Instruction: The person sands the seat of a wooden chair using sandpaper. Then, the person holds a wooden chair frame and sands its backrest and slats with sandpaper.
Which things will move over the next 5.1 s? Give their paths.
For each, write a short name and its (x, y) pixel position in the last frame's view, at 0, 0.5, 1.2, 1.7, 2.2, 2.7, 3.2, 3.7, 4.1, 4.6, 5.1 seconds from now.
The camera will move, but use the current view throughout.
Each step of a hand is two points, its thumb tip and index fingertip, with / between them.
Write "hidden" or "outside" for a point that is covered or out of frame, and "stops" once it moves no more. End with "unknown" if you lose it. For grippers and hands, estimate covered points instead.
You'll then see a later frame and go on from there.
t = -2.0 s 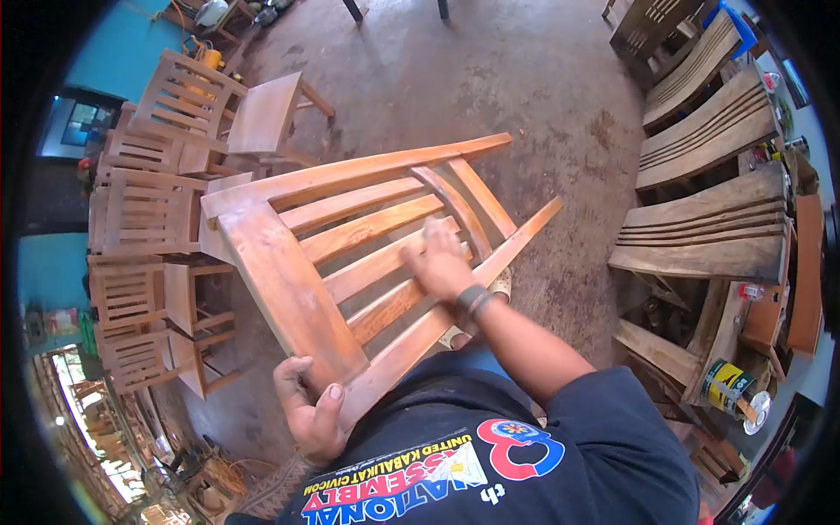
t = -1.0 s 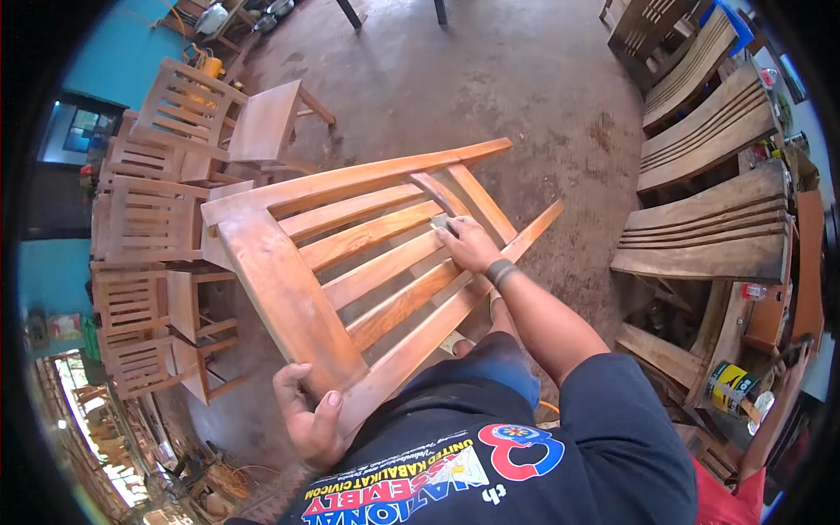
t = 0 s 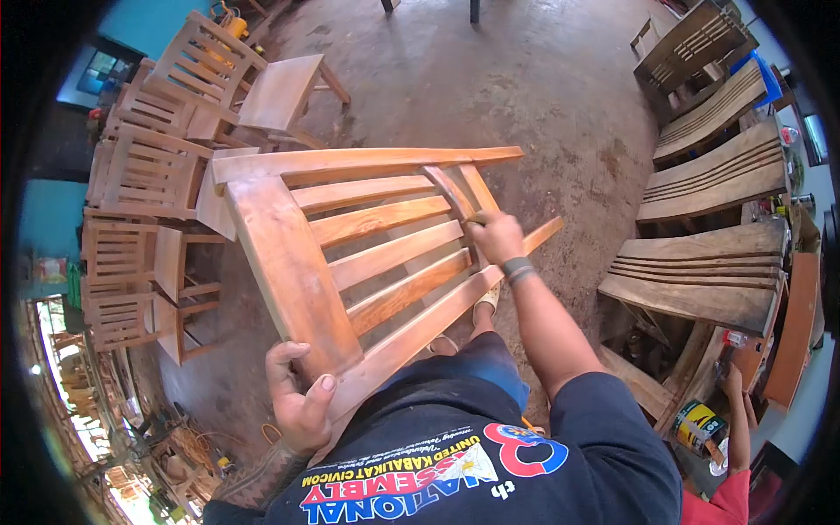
wooden slatted chair back frame: (383, 240) (379, 238) (379, 225) (369, 222) (375, 223) (382, 221) (378, 217) (372, 221) (373, 232) (356, 240) (362, 243)
folded gray sandpaper: (475, 220) (454, 221) (341, 264) (341, 261) (383, 248) (438, 223) (364, 252) (455, 180) (358, 231) (392, 207) (347, 227)
right hand: (472, 223)/(474, 221) (446, 225)/(447, 227) (353, 281)/(335, 254) (366, 276)/(332, 255) (393, 251)/(373, 242) (426, 234)/(420, 239) (375, 257)/(356, 247) (461, 185)/(449, 179) (368, 262)/(346, 229) (380, 234)/(369, 206) (359, 257)/(341, 226)

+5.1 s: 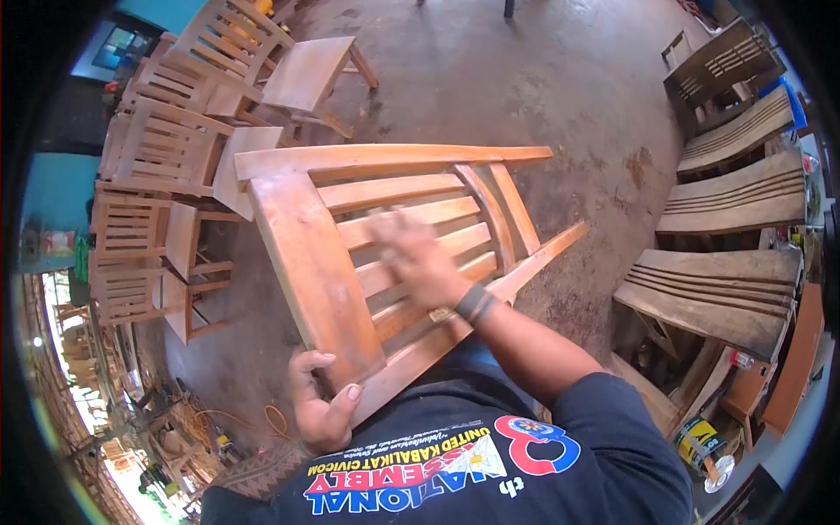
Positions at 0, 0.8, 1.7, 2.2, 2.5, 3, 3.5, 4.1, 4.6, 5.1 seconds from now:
wooden slatted chair back frame: (399, 245) (403, 244) (392, 243) (396, 236) (402, 226) (423, 215) (422, 222) (428, 219) (433, 215) (437, 214)
folded gray sandpaper: (379, 223) (418, 210) (403, 215) (391, 217) (366, 214) (372, 214) (365, 213) (398, 169) (364, 177) (381, 163)
left hand: (354, 390)/(328, 357) (356, 389)/(329, 356) (357, 391)/(330, 358) (363, 389)/(334, 358) (364, 389)/(335, 361) (346, 271)/(265, 229) (306, 209)/(254, 196) (312, 202)/(257, 185) (326, 187)/(256, 169) (333, 182)/(257, 166)
right hand: (389, 256)/(372, 221) (421, 225)/(421, 208) (410, 230)/(401, 213) (392, 242)/(380, 206) (380, 281)/(362, 205) (376, 293)/(367, 199) (389, 243)/(349, 208) (416, 176)/(394, 158) (371, 200)/(349, 172) (384, 185)/(364, 161)

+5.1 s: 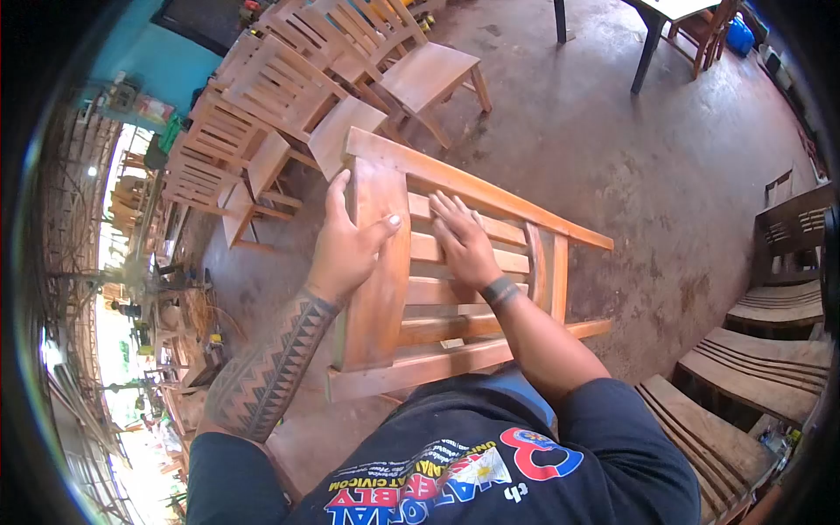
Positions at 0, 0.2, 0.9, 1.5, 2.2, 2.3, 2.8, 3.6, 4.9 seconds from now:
wooden slatted chair back frame: (457, 272) (458, 273) (469, 273) (480, 272) (480, 270) (480, 269) (470, 269) (473, 269) (426, 280)
folded gray sandpaper: (442, 207) (447, 212) (437, 216) (513, 229) (505, 222) (457, 203) (431, 192) (504, 221) (391, 227)
left hand: (392, 217)/(346, 175) (393, 217)/(348, 175) (404, 216)/(358, 174) (411, 210)/(366, 166) (409, 211)/(365, 166) (409, 212)/(367, 168) (405, 212)/(361, 167) (392, 212)/(359, 166) (326, 192)/(360, 178)
right hand: (436, 226)/(431, 199) (439, 229)/(432, 203) (431, 250)/(420, 216) (507, 229)/(505, 216) (500, 220)/(495, 215) (461, 205)/(447, 195) (429, 193)/(416, 185) (501, 216)/(501, 225) (393, 247)/(384, 203)

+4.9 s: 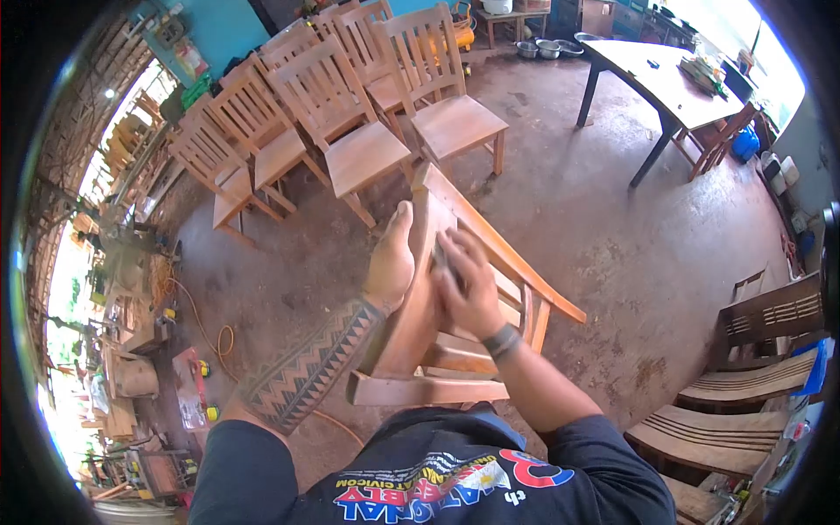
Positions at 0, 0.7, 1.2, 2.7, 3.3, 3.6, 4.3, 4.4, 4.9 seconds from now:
wooden slatted chair back frame: (459, 308) (458, 307) (453, 308) (477, 307) (478, 330) stops
folded gray sandpaper: (441, 256) (472, 225) (469, 245) (443, 207) (465, 245) (433, 378) (427, 406) (436, 383) (476, 272)
left hand: (399, 207)/(419, 205) (433, 232)/(436, 232) (435, 239)/(431, 238) (381, 204)/(417, 200) (453, 233)/(459, 224) (468, 247)/(467, 236) (474, 242)/(471, 235) (473, 238)/(473, 232) (446, 259)/(467, 265)
right hand: (438, 274)/(441, 234) (496, 232)/(507, 222) (489, 235)/(466, 219) (416, 242)/(454, 183) (438, 263)/(480, 218) (377, 426)/(440, 361) (363, 451)/(430, 380) unknown

